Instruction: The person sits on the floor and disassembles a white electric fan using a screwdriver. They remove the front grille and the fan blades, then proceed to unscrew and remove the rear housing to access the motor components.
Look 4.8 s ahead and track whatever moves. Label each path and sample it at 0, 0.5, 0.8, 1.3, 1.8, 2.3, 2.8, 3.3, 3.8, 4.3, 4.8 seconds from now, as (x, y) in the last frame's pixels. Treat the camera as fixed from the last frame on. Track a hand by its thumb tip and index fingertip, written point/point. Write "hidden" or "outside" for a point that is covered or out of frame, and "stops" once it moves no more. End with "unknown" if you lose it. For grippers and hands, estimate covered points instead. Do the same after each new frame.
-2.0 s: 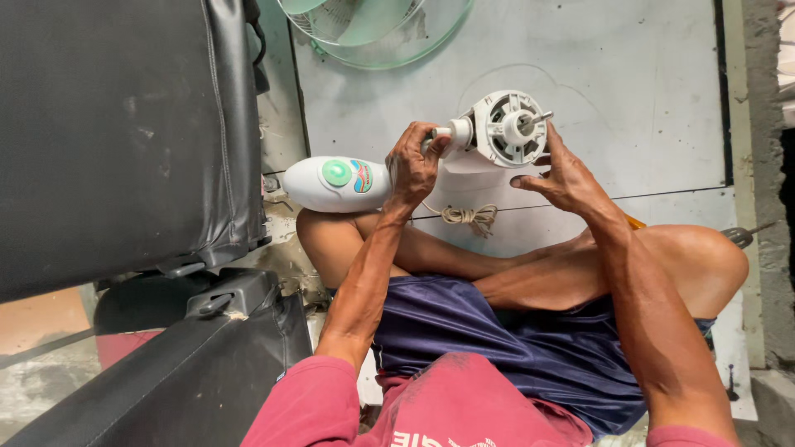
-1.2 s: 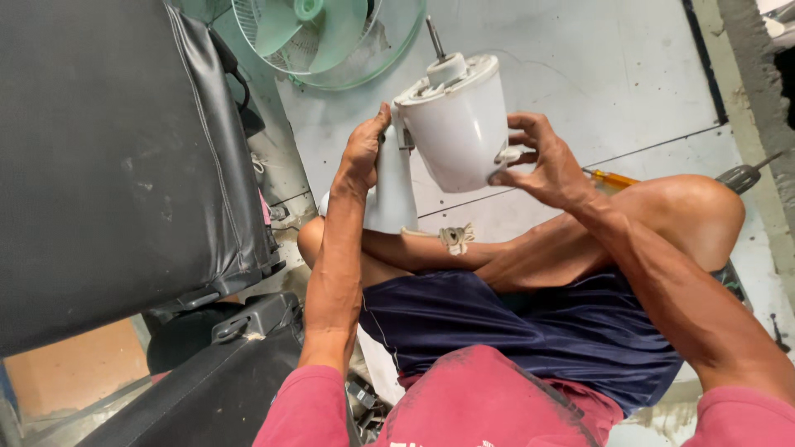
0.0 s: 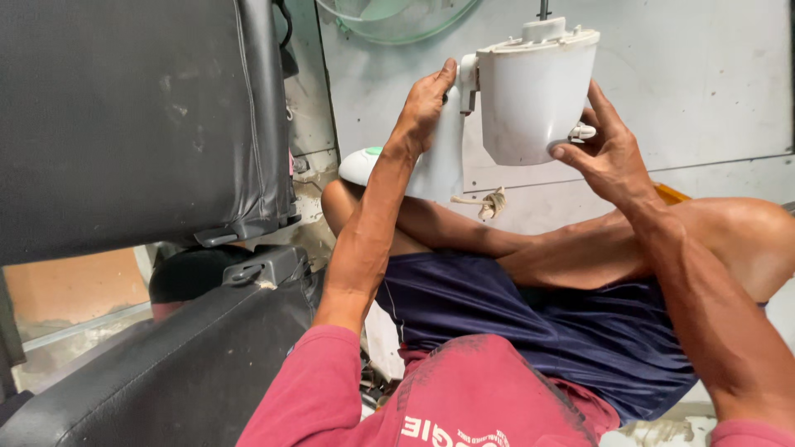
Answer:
white electric fan body: (499, 114) (507, 121) (500, 120) (495, 116) (500, 116) (475, 105) (471, 92) (505, 101) (494, 96) (491, 108) (502, 117)
small white fan knob: (581, 132) (567, 143) (560, 148) (552, 151) (551, 151) (551, 149) (552, 147) (552, 145) (551, 139) (549, 155) (555, 168)
left hand: (453, 59)/(469, 85) (479, 63)/(485, 93) (478, 67)/(479, 97) (476, 66)/(476, 99) (480, 71)/(475, 90) (581, 116)/(516, 65) (573, 95)/(510, 48) (555, 114)/(489, 68) (542, 123)/(486, 80) (541, 140)/(485, 86) (548, 156)/(500, 102)
right hand: (554, 148)/(593, 76) (544, 153)/(555, 118) (531, 146)/(549, 121) (526, 146)/(542, 130) (531, 151)/(546, 142) (547, 161)/(570, 150) (538, 141)/(557, 134) (544, 149)/(558, 145) (541, 141)/(546, 134) (546, 159)/(556, 159) (548, 166)/(552, 166)

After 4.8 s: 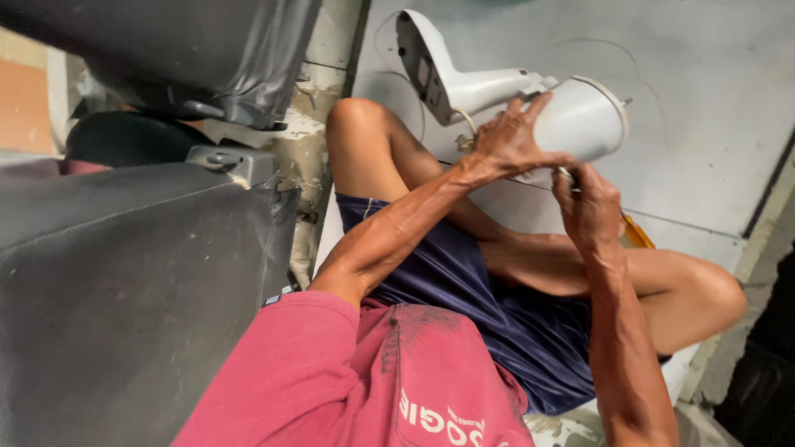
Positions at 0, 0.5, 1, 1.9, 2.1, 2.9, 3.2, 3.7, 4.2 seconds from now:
white electric fan body: (544, 109) (535, 99) (528, 103) (538, 107) (538, 105) (535, 104) (538, 102) (537, 103) (544, 65)
small white fan knob: (568, 178) (544, 163) hidden hidden hidden hidden (526, 174) (521, 175) (560, 181)
left hand: (573, 164)/(549, 94) (550, 147)/(534, 83) (539, 154)/(527, 83) (550, 159)/(542, 76) (551, 155)/(542, 74) (554, 154)/(542, 74) (554, 156)/(543, 76) (552, 156)/(542, 74) (559, 120)/(550, 36)
right hand: (562, 174)/(566, 175) (538, 160)/(549, 170) (517, 168)/(532, 179) (529, 173)/(511, 186) (523, 176)/(512, 185) (521, 167)/(525, 189) (522, 170)/(528, 192) (519, 178)/(525, 191) (557, 183)/(560, 199)

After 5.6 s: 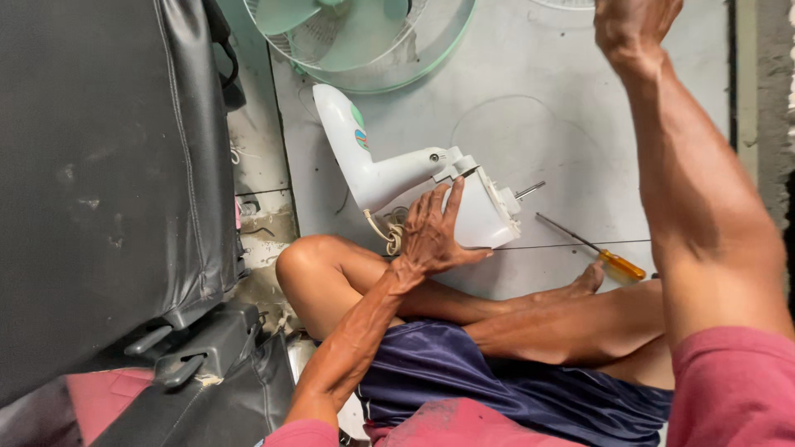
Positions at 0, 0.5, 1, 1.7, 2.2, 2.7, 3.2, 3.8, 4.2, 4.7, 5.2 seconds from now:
white electric fan body: (441, 189) (446, 188) (452, 198) (448, 208) (442, 214) (444, 216) (450, 217) (454, 218) (456, 220) (456, 218) (466, 229)
left hand: (489, 252)/(460, 178) (487, 255)/(462, 178) (487, 261)/(459, 188) (487, 275)/(428, 208) (488, 271)/(429, 202) (489, 269)/(432, 208) (491, 261)/(439, 212) (494, 265)/(446, 213) (493, 267)/(446, 211) (492, 265)/(445, 210) (483, 287)/(454, 224)

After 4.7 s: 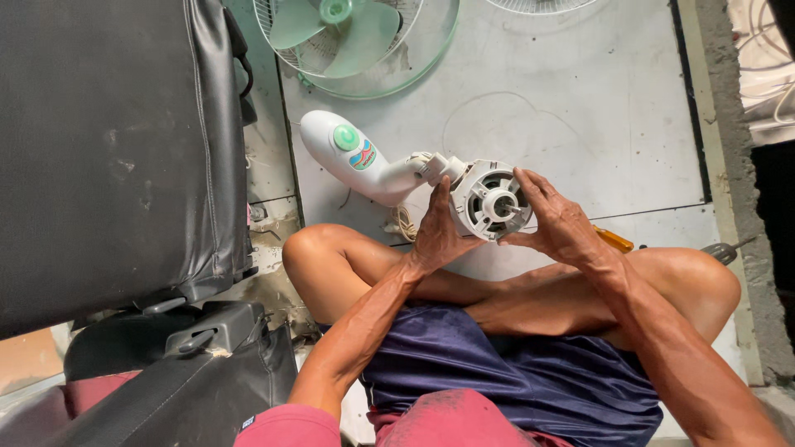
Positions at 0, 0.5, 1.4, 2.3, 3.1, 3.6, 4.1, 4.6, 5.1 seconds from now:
white electric fan body: (457, 186) (467, 189) (469, 193) stops
orange-handled screwdriver: (605, 236) (605, 236) (605, 236) (672, 180) (589, 226) (586, 232) (571, 209) stops
left hand: (494, 232)/(447, 177) (486, 240)/(456, 179) (477, 197)/(473, 168) (479, 196)/(474, 169) (477, 198)/(474, 169) (485, 184)/(471, 172) (496, 184)/(488, 173) (499, 177)/(493, 170) (498, 176)/(494, 169)
right hand: (506, 242)/(513, 166) (506, 248)/(515, 172) (714, 223)/(713, 213) (691, 195)/(695, 184) (602, 237)/(608, 232) (591, 243)/(606, 242) (576, 213)/(603, 234) (578, 209)/(609, 230) (584, 210)/(611, 229)

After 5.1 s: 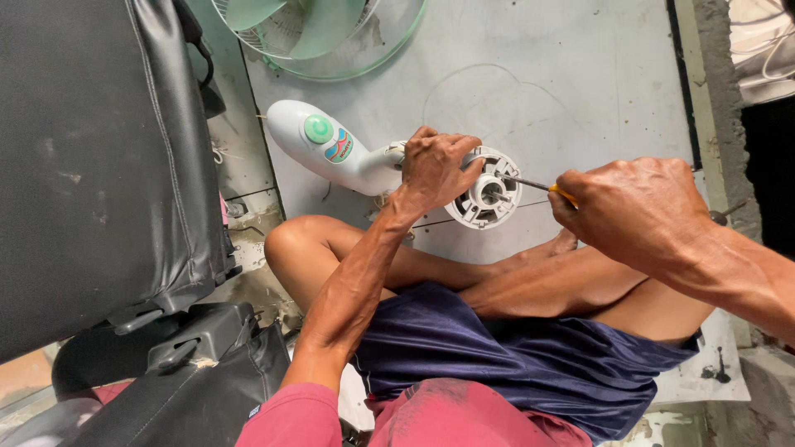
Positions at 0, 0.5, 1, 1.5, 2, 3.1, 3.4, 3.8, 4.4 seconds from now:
orange-handled screwdriver: (550, 189) (556, 197) (539, 188) (540, 182) (529, 182) (541, 184) (544, 185) (553, 186) (556, 188)
left hand: (479, 157)/(474, 150) (479, 158)/(474, 147) (483, 161)/(483, 157) (486, 155)/(481, 155) (487, 158)/(486, 154) stops
right hand: (568, 191)/(597, 209) (558, 206)/(584, 206) (564, 196)/(588, 205) (572, 199)/(587, 205) (583, 185)/(570, 187) (589, 174)/(578, 197) (596, 174)/(582, 203) (555, 207)/(582, 192) (599, 185)/(584, 195)

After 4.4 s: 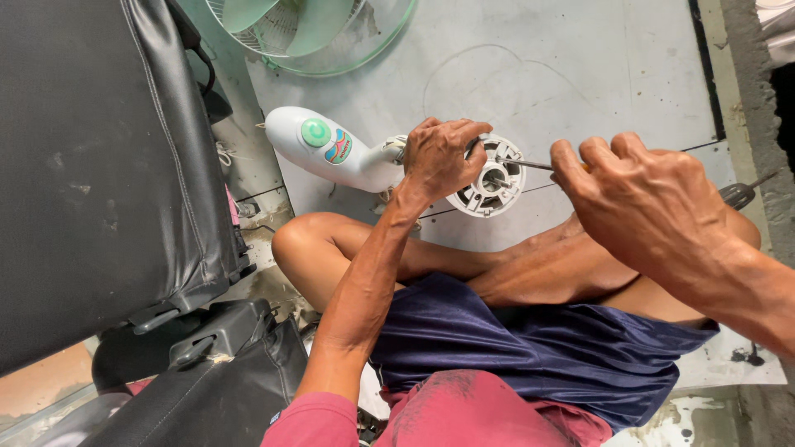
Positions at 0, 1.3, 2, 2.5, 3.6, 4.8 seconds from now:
orange-handled screwdriver: (548, 168) (557, 173) (550, 170) (558, 174) (558, 173) (507, 99)
left hand: (476, 144)/(489, 132) (477, 146)/(489, 133) (477, 146)/(489, 131) (478, 146)/(490, 129) (478, 144)/(489, 128) (475, 130)/(488, 112)
right hand: (602, 162)/(585, 174) (559, 183)/(596, 178) (617, 183)/(580, 178) (600, 193)/(588, 182) (613, 175)/(590, 176) (493, 134)/(503, 119)

